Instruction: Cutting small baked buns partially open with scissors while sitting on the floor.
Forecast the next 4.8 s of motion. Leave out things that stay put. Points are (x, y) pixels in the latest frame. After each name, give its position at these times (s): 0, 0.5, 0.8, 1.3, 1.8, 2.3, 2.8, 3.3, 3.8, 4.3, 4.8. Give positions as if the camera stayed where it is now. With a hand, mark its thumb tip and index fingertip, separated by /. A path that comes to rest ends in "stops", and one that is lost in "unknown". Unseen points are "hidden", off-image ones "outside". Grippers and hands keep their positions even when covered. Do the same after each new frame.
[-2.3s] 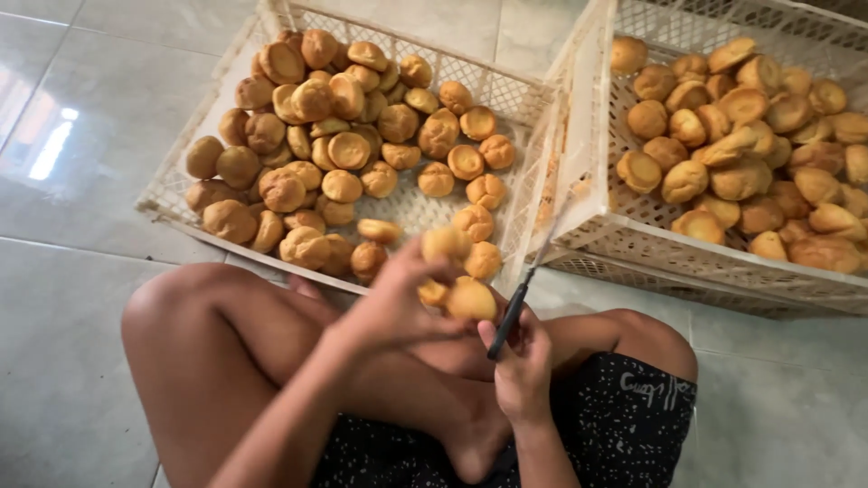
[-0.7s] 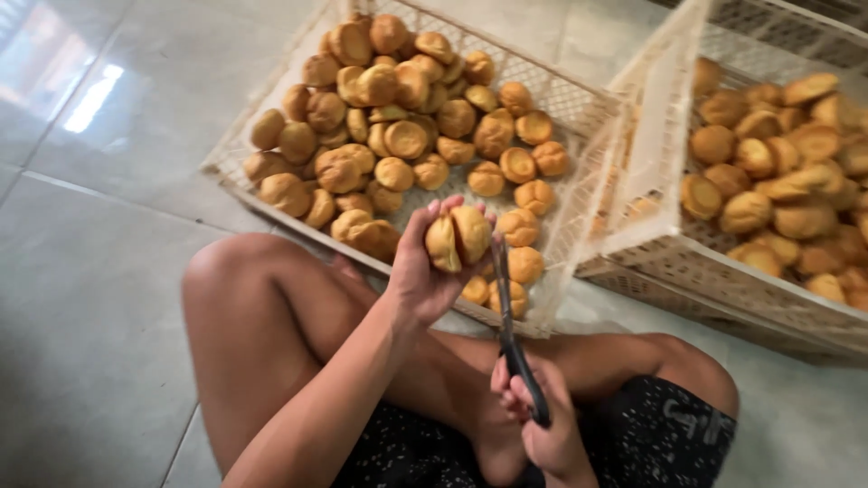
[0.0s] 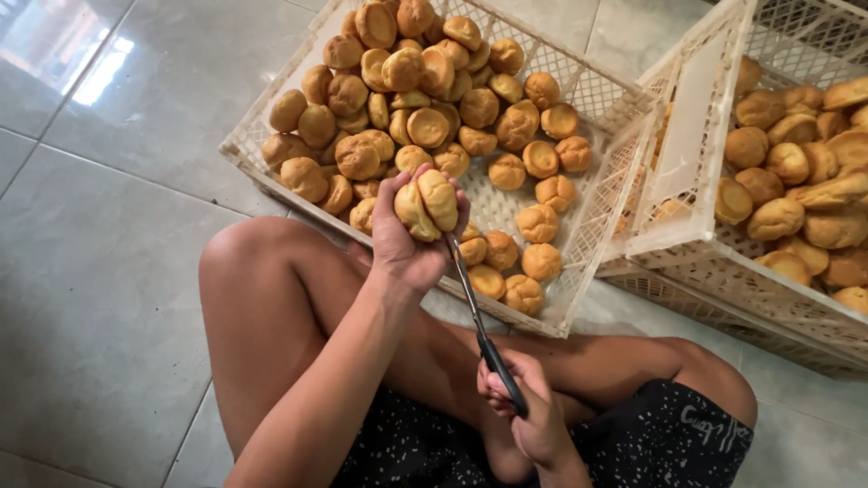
black-handled scissors: (483, 336) (486, 325) (495, 307) (496, 307) (496, 315) (503, 322) (477, 328) (463, 311) (470, 277) (467, 290) (500, 305)
small golden bun: (414, 211) (432, 217) (459, 236) (458, 235) (455, 224) (447, 223) (417, 192) (422, 195) (451, 212) (451, 212) (475, 225)
small golden bun: (438, 199) (459, 207) (485, 226) (483, 224) (481, 212) (478, 229) (445, 181) (449, 187) (480, 208) (494, 187) (485, 180)
left hand: (406, 173)/(423, 166) (426, 177)/(446, 176) (456, 196)/(473, 197) (451, 195)/(465, 198) (451, 187)/(471, 182) (477, 221)/(485, 211) (407, 156)/(425, 147) (411, 157)/(431, 157) (445, 177)/(466, 175) (446, 209)/(482, 143) (443, 173)/(466, 180)
right hand: (493, 376)/(484, 377) (494, 366)/(488, 365) (501, 347)/(494, 352) (500, 348)/(494, 354) (501, 357)/(496, 360) (511, 369)/(502, 368) (485, 367)/(482, 371) (467, 351)/(463, 356) (464, 321)/(464, 325) (467, 334)/(462, 342) (501, 350)/(491, 352)

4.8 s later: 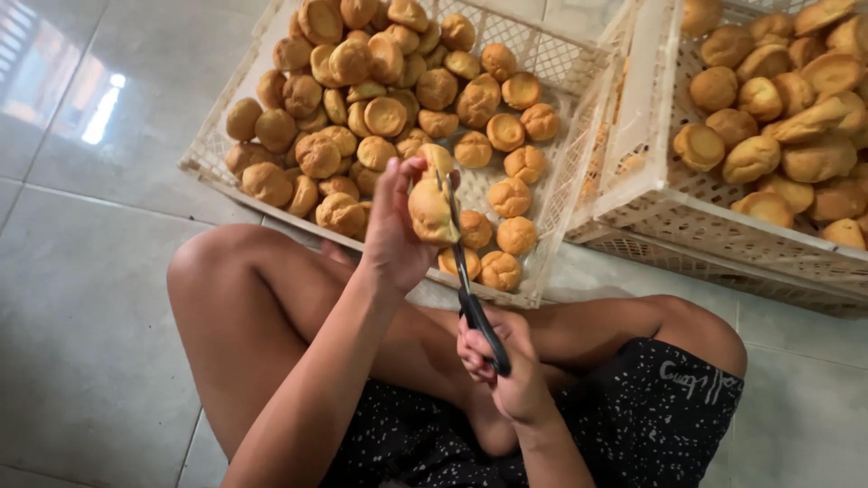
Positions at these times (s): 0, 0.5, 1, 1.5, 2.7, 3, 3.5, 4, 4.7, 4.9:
black-handled scissors: (467, 289) (544, 315) (609, 294) (588, 280) (596, 238) (593, 258) (566, 255) (545, 234) (452, 311) (453, 308)
small golden bun: (431, 213) (559, 109) hidden hidden hidden hidden hidden hidden hidden hidden
small golden bun: (434, 165) (573, 120) hidden hidden hidden hidden hidden hidden hidden hidden
small golden bun: hidden hidden hidden hidden (494, 242) (484, 217) (481, 232) (477, 241) (368, 179) (369, 179)
small golden-brown bun: hidden hidden hidden hidden (531, 229) (534, 246) (513, 250) (503, 238) (390, 168) (393, 166)
left hand: (390, 165)/(415, 168) (543, 94)/(556, 78) (461, 239)/(443, 199) (434, 273)/(417, 272) (498, 217)/(466, 164) (458, 230)/(478, 170) (469, 235)/(498, 181) (473, 206)/(495, 207) (344, 147)/(363, 140) (345, 146)/(370, 133)
right hand: (471, 334)/(463, 337) (542, 371)/(523, 360) (601, 358)/(570, 349) (577, 342)/(551, 333) (549, 243)/(549, 252) (553, 262)/(551, 265) (512, 266)/(519, 261) (492, 234)/(508, 231) (465, 353)/(454, 340) (465, 351)/(454, 341)

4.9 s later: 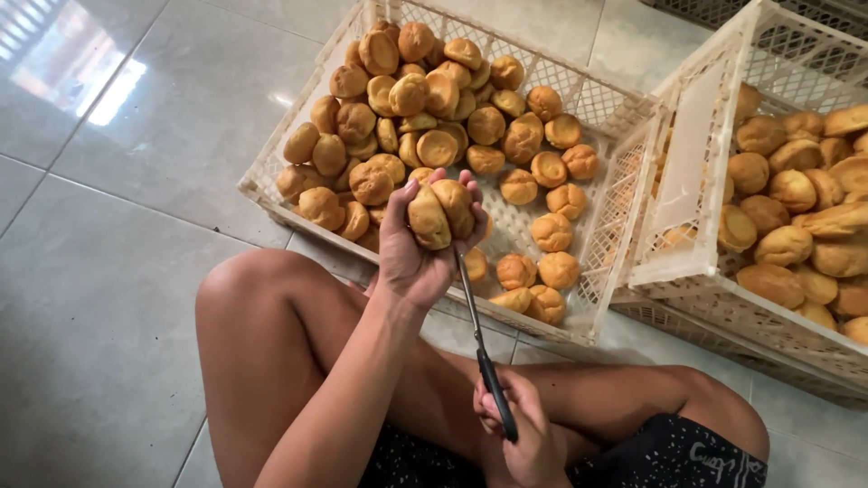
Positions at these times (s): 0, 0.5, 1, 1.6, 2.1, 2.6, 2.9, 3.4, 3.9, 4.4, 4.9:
black-handled scissors: (481, 351) (485, 346) (500, 333) (498, 323) (479, 332) (470, 305) (482, 297) (471, 306) (598, 378) (633, 357) (579, 343)
small golden bun: (429, 218) (424, 217) (456, 231) (461, 238) (419, 206) (445, 214) (463, 225) (451, 231) (585, 160) hidden hidden
small golden-brown bun: (454, 209) (451, 206) (486, 227) (491, 235) (449, 207) (477, 224) (497, 239) (485, 233) (600, 170) hidden hidden
left hand: (412, 183)/(436, 173) (406, 179)/(430, 172) (448, 190)/(471, 190) (453, 198)/(475, 201) (400, 163)/(428, 168) (434, 174)/(463, 188) (453, 185)/(481, 202) (441, 196)/(461, 200) (576, 119)/(600, 119) (507, 308)/(513, 259) (519, 306)/(508, 287)
right hand: (491, 399)/(479, 386) (490, 392)/(480, 392) (503, 377)/(493, 378) (500, 362)/(495, 374) (487, 378)/(487, 387) (474, 355)/(465, 349) (480, 343)/(470, 343) (471, 352)/(464, 360) (593, 442)/(554, 408) (635, 417)/(593, 398) (565, 386)/(554, 379)

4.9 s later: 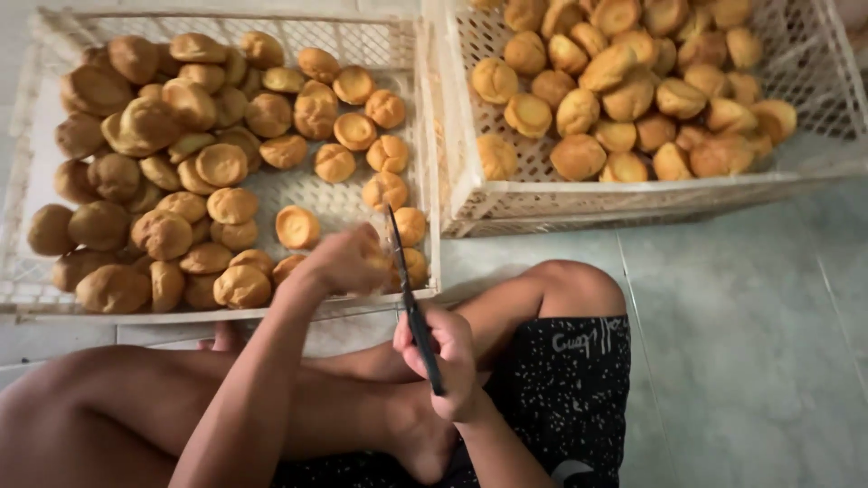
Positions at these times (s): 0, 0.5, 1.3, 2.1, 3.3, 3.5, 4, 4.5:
black-handled scissors: (410, 301) (393, 265) (342, 336) (324, 341) (322, 339) (322, 351) (316, 348) (305, 343)
small golden bun: (372, 266) (322, 287) (227, 262) (176, 260) (193, 274) (165, 270) (147, 270) (177, 262)
small golden bun: hidden (350, 303) (252, 245) (194, 236) (214, 253) (185, 248) (188, 259) (212, 242)
left hand: (383, 278)/(372, 262) (298, 275)/(311, 256) (189, 247)/(219, 222) (126, 243)/(157, 215) (149, 257)/(171, 227) (108, 254)/(133, 226) (94, 253)/(135, 239) (130, 238)/(155, 227)
right hand: (407, 351)/(402, 346) (367, 303)/(373, 307) (358, 382)/(351, 378) (351, 371)/(346, 382) (343, 383)/(341, 388) (342, 395)/(348, 399) (340, 390)/(345, 395) (328, 388)/(330, 391)

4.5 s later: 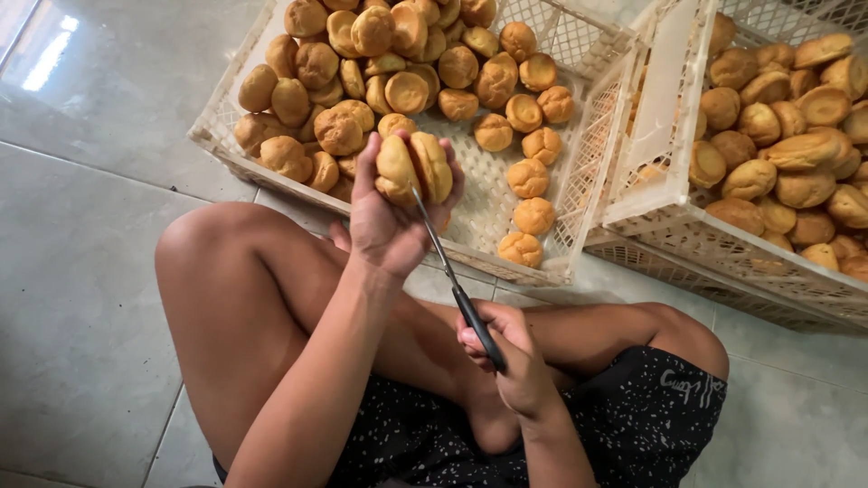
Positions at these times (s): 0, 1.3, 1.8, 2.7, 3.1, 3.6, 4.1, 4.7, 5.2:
black-handled scissors: (456, 287) (458, 280) (468, 314) (463, 309) (497, 327) (555, 346) (499, 263) (574, 184) (618, 201)
small golden bun: (396, 171) (427, 196) (408, 201) (422, 207) (482, 138) hidden hidden hidden hidden
small golden bun: (431, 167) (459, 196) (424, 173) (438, 183) (505, 136) hidden hidden hidden hidden
small golden-brown bun: hidden hidden hidden hidden hidden hidden hidden (489, 204) (505, 173)
small pale golden bun: (448, 175) (448, 175) (448, 175) (448, 175) (441, 163) (433, 148) (426, 135) (530, 197) (549, 191)
left hand: (373, 135)/(397, 134) (407, 155)/(446, 160) (397, 154)/(410, 171) (406, 153)/(423, 173) (489, 124)/(486, 100) (424, 258)/(431, 236) (451, 147)/(414, 119) (514, 157)/(526, 187) (491, 153)/(504, 172)
right hand: (465, 335)/(460, 338) (463, 327)/(454, 334) (486, 365)/(477, 371) (478, 355)/(469, 367) (511, 392)/(498, 378) (539, 385)/(535, 369) (479, 308)/(506, 291) (504, 202)/(545, 220) (557, 171)/(570, 205)

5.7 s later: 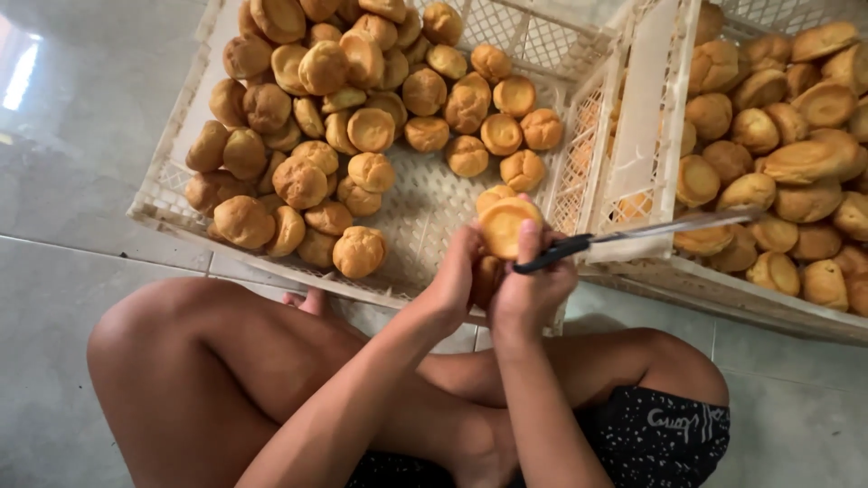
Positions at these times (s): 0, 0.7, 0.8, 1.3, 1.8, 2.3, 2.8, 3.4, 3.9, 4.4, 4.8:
black-handled scissors: (591, 240) (576, 267) (563, 256) (522, 275) (448, 302) (438, 281) (433, 275) (435, 257) (441, 297) (434, 298) (411, 278)
small golden-brown bun: (486, 278) (471, 230) (471, 231) (393, 172) (370, 162) (374, 167) (371, 168) (389, 177) (362, 165) (337, 156) (340, 151)
small pale golden bun: (510, 226) (508, 232) (503, 230) (422, 161) (395, 149) (397, 152) (391, 150) (417, 162) (390, 149) (361, 138) (365, 137)
left hand: (485, 227)/(510, 253) (494, 213)/(493, 195) (480, 199)/(492, 183) (371, 135)/(401, 122) (338, 129)/(365, 112) (343, 132)/(369, 121) (338, 137)/(359, 121) (364, 147)/(391, 132) (336, 133)/(364, 113) (304, 124)/(317, 117) (310, 123)/(327, 118)
right hand: (528, 215)/(530, 244) (504, 247)/(519, 281) (492, 250)/(500, 274) (502, 332)/(498, 314) (458, 348)/(449, 349) (444, 319)/(439, 322) (439, 314)/(433, 319) (439, 302)/(434, 304) (446, 348)/(442, 345) (448, 343)/(446, 348) (417, 324)/(412, 323)

